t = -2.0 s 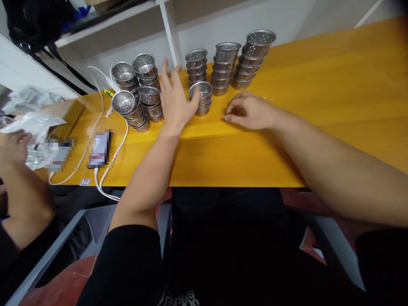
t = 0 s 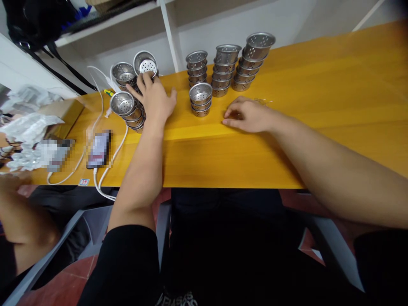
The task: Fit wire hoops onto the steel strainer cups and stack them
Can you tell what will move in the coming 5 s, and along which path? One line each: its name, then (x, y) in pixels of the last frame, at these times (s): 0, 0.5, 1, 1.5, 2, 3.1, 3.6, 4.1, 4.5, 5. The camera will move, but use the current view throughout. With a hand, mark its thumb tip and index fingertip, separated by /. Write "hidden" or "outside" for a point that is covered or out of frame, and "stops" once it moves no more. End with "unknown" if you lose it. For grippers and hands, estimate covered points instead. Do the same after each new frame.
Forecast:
perforated steel strainer cup: (146, 65) (202, 56) (220, 88) (219, 96) (217, 98) (190, 83) (199, 84) stops
left hand: (173, 88)/(162, 79) (204, 86)/(207, 84) (225, 103)/(220, 74) (219, 104)/(221, 82) (215, 110)/(220, 85) (202, 88)/(180, 60) (203, 89)/(189, 64) (204, 95)/(190, 67) (204, 93)/(189, 68) (171, 84)/(170, 64)
right hand: (220, 123)/(224, 121) (220, 104)/(220, 82) (218, 106)/(215, 97) (216, 119)/(217, 117) (223, 106)/(227, 106) (223, 113)/(234, 108) (219, 119)/(226, 116) (217, 122)/(224, 119) stops

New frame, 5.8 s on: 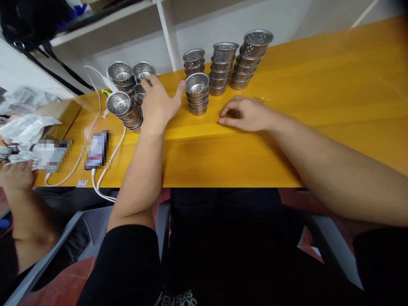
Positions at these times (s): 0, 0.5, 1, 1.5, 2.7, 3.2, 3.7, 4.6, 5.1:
perforated steel strainer cup: (140, 95) (141, 93) (155, 65) (227, 64) (213, 91) (217, 98) (218, 99) (195, 72) (195, 76)
left hand: (187, 83)/(166, 72) (188, 82)/(168, 74) (179, 80)/(168, 64) (227, 104)/(229, 82) (224, 107)/(214, 73) (226, 114)/(222, 82) (225, 113)/(222, 84) (204, 85)/(186, 55) (207, 82)/(188, 62)
right hand: (216, 123)/(221, 120) (217, 123)/(222, 120) (216, 123)/(221, 120) (222, 98)/(235, 36) (214, 119)/(206, 103) (219, 100)/(229, 106) (225, 104)/(229, 105) (229, 108)/(235, 106) (221, 115)/(222, 111)

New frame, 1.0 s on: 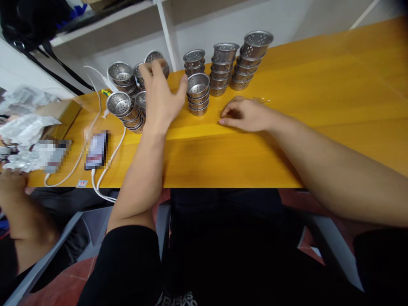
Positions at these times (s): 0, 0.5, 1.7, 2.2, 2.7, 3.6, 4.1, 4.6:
perforated steel strainer cup: (156, 65) (228, 64) (214, 91) (218, 98) (219, 99) (195, 73) (195, 77) (197, 78)
left hand: (180, 80)/(169, 64) (227, 105)/(230, 82) (225, 108)/(215, 73) (226, 114)/(222, 82) (226, 113)/(222, 84) (205, 86)/(186, 55) (207, 82)/(189, 62) (204, 87)/(191, 50)
right hand: (217, 124)/(221, 120) (223, 99)/(236, 37) (215, 119)/(207, 104) (220, 101)/(229, 107) (226, 104)/(229, 106) (230, 108)/(236, 107) (221, 115)/(222, 112) (220, 117)/(222, 115)

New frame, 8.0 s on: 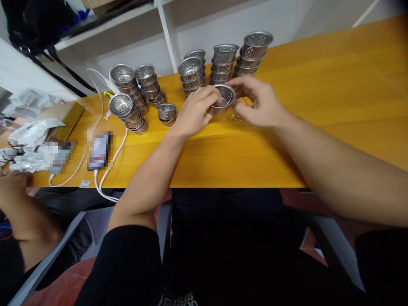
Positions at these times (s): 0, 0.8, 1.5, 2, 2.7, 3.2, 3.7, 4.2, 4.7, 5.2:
short stack of steel strainer cups: (193, 88) (193, 88) (193, 88) (193, 88) (193, 88) (187, 94) (178, 89) stops
perforated steel strainer cup: (190, 70) (190, 70) (190, 70) (190, 70) (190, 70) (183, 70) (171, 65) stops
perforated steel strainer cup: (222, 98) (217, 102) (213, 105) (213, 105) (206, 107) (215, 109) (203, 104) stops
perforated steel strainer cup: (167, 112) (167, 112) (167, 112) (167, 112) (167, 112) (167, 112) (167, 112) (167, 112) (165, 109) (203, 97)
left hand: (208, 110)/(220, 107) (223, 120)/(219, 88) (216, 99)/(213, 101) (217, 96)/(211, 104) (212, 116)/(205, 97) (213, 120)/(209, 107) (202, 115)/(197, 102) (204, 105)/(194, 83) (180, 113)/(170, 96) (212, 111)/(202, 72)
right hand: (220, 106)/(220, 88) (217, 106)/(214, 102) (211, 118)/(211, 107) (211, 117)/(211, 106) (224, 120)/(234, 116) (221, 120)/(228, 118) (223, 120)/(227, 117) (225, 118)/(230, 117) (225, 118)/(233, 117) (220, 106)/(220, 104)

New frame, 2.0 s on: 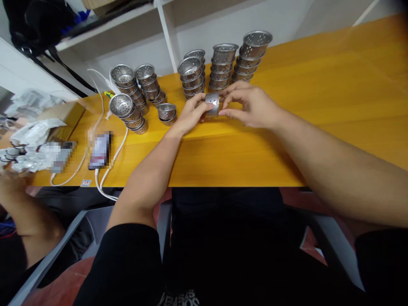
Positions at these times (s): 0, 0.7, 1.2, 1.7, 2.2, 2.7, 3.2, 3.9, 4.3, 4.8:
short stack of steel strainer cups: (193, 91) (193, 91) (186, 94) (177, 88) stops
perforated steel strainer cup: (190, 69) (190, 69) (183, 70) (170, 65) stops
perforated steel strainer cup: (212, 105) (206, 106) (214, 108) (203, 104) stops
perforated steel strainer cup: (167, 111) (167, 111) (167, 111) (167, 111) (167, 111) (165, 109) (202, 96) (213, 102) stops
left hand: (217, 96)/(211, 103) (212, 116)/(205, 97) (213, 120)/(209, 106) (202, 114)/(197, 102) (204, 104)/(194, 82) (180, 112)/(170, 96) (212, 111)/(202, 72) (221, 116)/(223, 90) (216, 118)/(225, 91) (215, 113)/(222, 90)
right hand: (210, 117)/(211, 105) (224, 120)/(234, 116) (221, 119)/(228, 118) (223, 119)/(227, 117) (225, 118)/(230, 117) (225, 117)/(233, 117) (220, 105)/(220, 104) (210, 115)/(211, 109) (212, 108)/(211, 106) (212, 110)/(221, 109)

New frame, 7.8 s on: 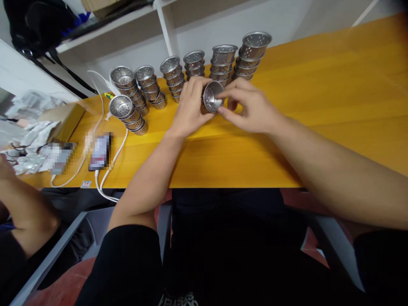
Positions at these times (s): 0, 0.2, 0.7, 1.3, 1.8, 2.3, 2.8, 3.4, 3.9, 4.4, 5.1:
perforated steel strainer cup: (213, 97) (213, 101) (213, 98) (213, 100) (211, 98) (193, 88) (210, 93) stops
left hand: (224, 113)/(214, 85) (228, 117)/(219, 90) (226, 114)/(217, 84) (215, 120)/(215, 86) (215, 116)/(213, 91) (198, 98)/(189, 79) (210, 104)/(204, 86) (211, 105)/(208, 91) (160, 88)/(144, 62) unknown
right hand: (211, 114)/(208, 103) (207, 123)/(209, 116) (217, 105)/(215, 94) (219, 115)/(220, 113) (219, 112)/(222, 109) (222, 110)/(232, 107) (215, 114)/(215, 89) (215, 115)/(212, 92) (218, 112)/(217, 90) (218, 112)/(216, 93) (217, 110)/(216, 94)

